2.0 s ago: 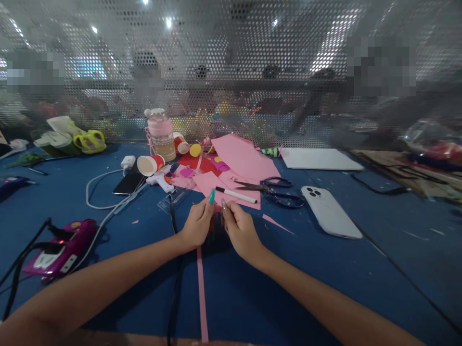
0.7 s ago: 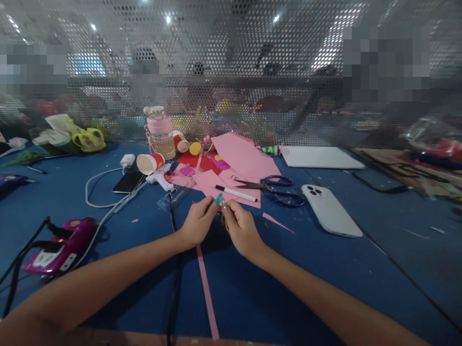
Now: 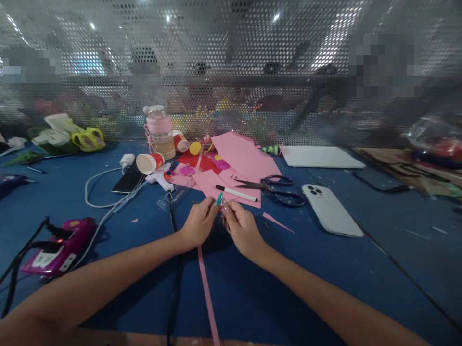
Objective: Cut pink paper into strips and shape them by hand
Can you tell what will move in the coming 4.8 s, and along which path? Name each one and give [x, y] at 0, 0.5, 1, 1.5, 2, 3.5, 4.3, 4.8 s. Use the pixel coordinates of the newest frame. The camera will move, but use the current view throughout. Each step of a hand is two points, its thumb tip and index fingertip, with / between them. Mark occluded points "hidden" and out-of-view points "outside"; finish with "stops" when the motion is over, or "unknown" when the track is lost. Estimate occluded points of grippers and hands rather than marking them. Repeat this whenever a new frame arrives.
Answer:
long pink paper strip: [204, 276] [204, 275] [203, 272] [203, 274] [203, 274] [202, 272] [199, 273] [191, 268]
right hand: [224, 204]/[228, 220] [223, 207]/[223, 218] [229, 199]/[231, 216] [225, 201]/[228, 219] [225, 200]/[228, 218] [227, 197]/[229, 215] [227, 200]/[228, 214] [220, 220]/[226, 223]

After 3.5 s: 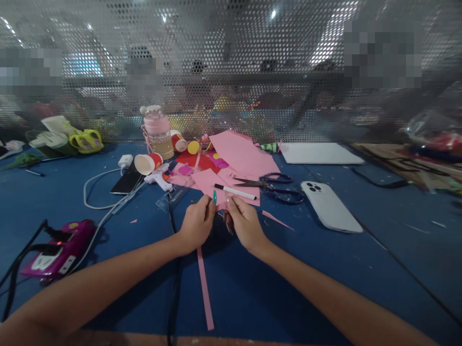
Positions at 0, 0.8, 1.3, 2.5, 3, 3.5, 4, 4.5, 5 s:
long pink paper strip: [202, 271] [198, 272] [191, 268] [178, 253] [199, 243] [267, 236] [261, 236] [244, 230] [259, 228]
left hand: [213, 201]/[210, 211] [215, 199]/[212, 213] [221, 205]/[212, 216] [226, 219]/[217, 217] [227, 208]/[217, 215] [214, 199]/[210, 207] [218, 195]/[213, 202] [220, 195]/[214, 205] [221, 197]/[216, 206]
right hand: [225, 196]/[228, 214] [226, 199]/[226, 213] [219, 219]/[225, 222] [218, 225]/[229, 222] [214, 214]/[224, 216] [223, 195]/[222, 206] [214, 205]/[216, 211] [215, 205]/[215, 209] [218, 206]/[218, 212]

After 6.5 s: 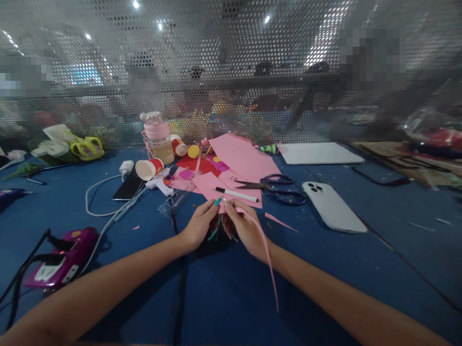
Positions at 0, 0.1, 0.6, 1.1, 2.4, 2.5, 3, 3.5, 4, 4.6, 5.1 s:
long pink paper strip: [263, 238] [264, 239] [263, 237] [267, 237] [282, 242] [289, 229] [280, 225] [280, 238] [284, 264] [280, 272] [290, 259]
left hand: [225, 204]/[223, 208] [225, 203]/[223, 209] [221, 204]/[219, 213] [223, 206]/[224, 214] [225, 210]/[221, 216] [227, 216]/[222, 216] [223, 219]/[222, 221] [222, 219]/[218, 221] [218, 215]/[216, 220] [220, 206]/[217, 219] [220, 207]/[215, 219]
right hand: [223, 201]/[226, 216] [223, 200]/[228, 217] [223, 202]/[225, 213] [222, 205]/[231, 217] [224, 203]/[226, 217] [223, 203]/[226, 217] [220, 207]/[223, 222] [225, 209]/[230, 226] [225, 213]/[227, 226] [222, 209]/[222, 221] [222, 207]/[224, 220]

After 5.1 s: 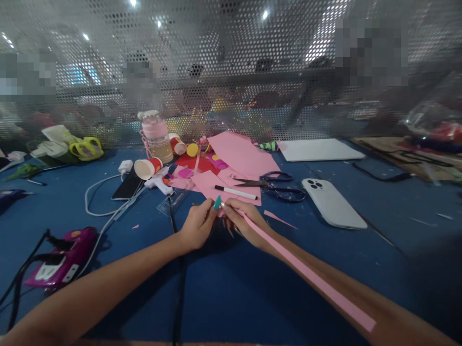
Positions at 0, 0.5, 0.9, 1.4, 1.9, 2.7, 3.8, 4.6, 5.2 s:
long pink paper strip: [287, 256] [289, 245] [281, 230] [297, 247] [265, 222] [247, 215] [261, 217] [282, 214] [263, 213]
left hand: [219, 205]/[213, 217] [222, 221]/[221, 216] [223, 226]/[219, 224] [220, 205]/[215, 216] [220, 205]/[215, 216] [221, 212]/[212, 201] [215, 210]/[215, 211] [228, 226]/[236, 198] [219, 213]/[227, 202]
right hand: [219, 205]/[222, 218] [220, 208]/[226, 222] [220, 211]/[224, 224] [223, 204]/[224, 217] [221, 203]/[222, 216] [219, 214]/[221, 223] [219, 201]/[221, 213] [220, 203]/[224, 211] [220, 205]/[223, 213]

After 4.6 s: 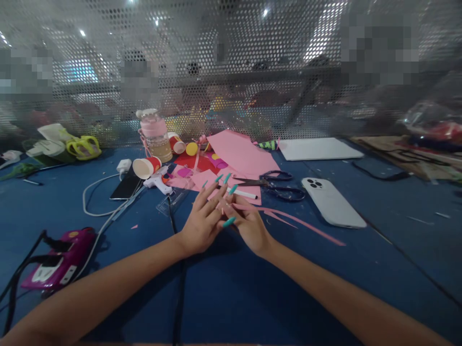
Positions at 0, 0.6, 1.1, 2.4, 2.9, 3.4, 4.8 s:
long pink paper strip: [283, 214] [264, 213] [260, 209] [253, 201] [274, 217] [256, 209] [267, 218]
left hand: [228, 226]/[236, 198] [219, 213]/[227, 202] [220, 218]/[227, 203] [229, 223]/[217, 215] [222, 212]/[214, 213] [224, 224]/[219, 221] [223, 216]/[220, 212]
right hand: [220, 203]/[225, 211] [220, 205]/[223, 213] [226, 200]/[220, 210] [220, 207]/[230, 217] [220, 204]/[224, 216] [217, 217]/[226, 220] [220, 202]/[225, 220]

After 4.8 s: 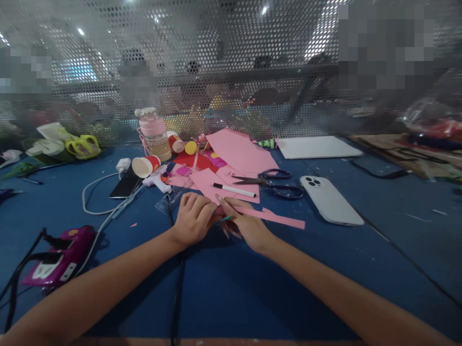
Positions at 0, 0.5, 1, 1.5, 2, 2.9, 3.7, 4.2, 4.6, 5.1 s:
long pink paper strip: [263, 215] [263, 219] [262, 219] [261, 213] [262, 213] [232, 200] [251, 200] [256, 211] [255, 213] [238, 199]
left hand: [221, 214]/[218, 210] [218, 212]/[216, 210] [217, 207]/[215, 216] [217, 206]/[215, 217] [217, 205]/[215, 216] [222, 223]/[215, 219] [220, 208]/[214, 213] [218, 213]/[213, 214] [216, 211]/[215, 212] [218, 212]/[224, 206]
right hand: [218, 200]/[223, 218] [216, 201]/[221, 220] [220, 199]/[223, 218] [221, 199]/[225, 220] [220, 200]/[226, 220] [215, 216]/[222, 221] [221, 200]/[222, 210] [220, 201]/[224, 214] [220, 200]/[226, 216] [216, 209]/[222, 210]

